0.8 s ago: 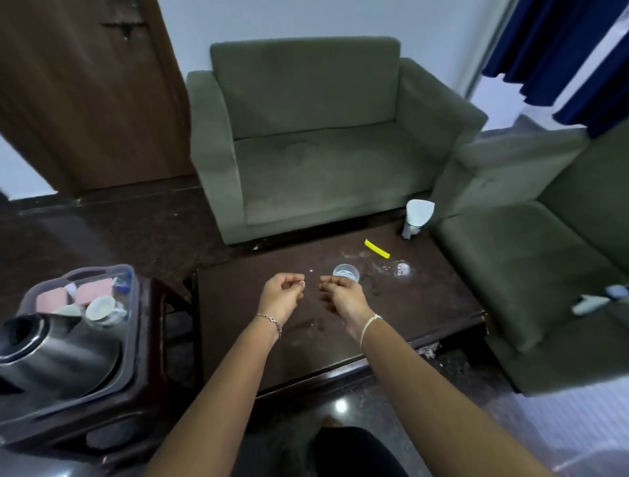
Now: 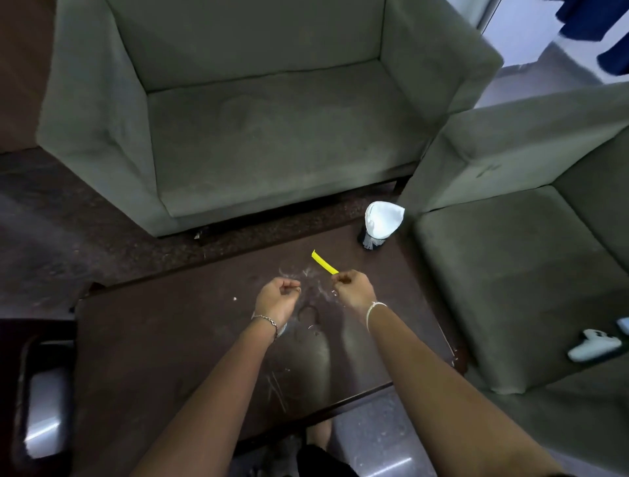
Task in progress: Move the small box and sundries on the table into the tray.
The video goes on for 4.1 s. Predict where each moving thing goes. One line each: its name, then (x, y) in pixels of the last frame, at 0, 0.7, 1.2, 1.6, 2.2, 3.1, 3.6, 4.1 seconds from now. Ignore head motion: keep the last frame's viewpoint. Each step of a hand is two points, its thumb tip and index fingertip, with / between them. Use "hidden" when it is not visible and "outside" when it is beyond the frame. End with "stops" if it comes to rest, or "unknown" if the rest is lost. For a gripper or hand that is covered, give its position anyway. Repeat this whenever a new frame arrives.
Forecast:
yellow plastic sealing clip: (325, 264) (325, 262) (316, 266) (230, 289) outside outside outside outside
left hand: (297, 290)/(299, 285) (292, 288)/(299, 283) (293, 288)/(289, 275) (205, 312)/(193, 294) outside outside outside outside
right hand: (335, 284)/(328, 281) (333, 286)/(330, 274) (330, 273)/(328, 270) (247, 281)/(246, 284) outside outside outside outside

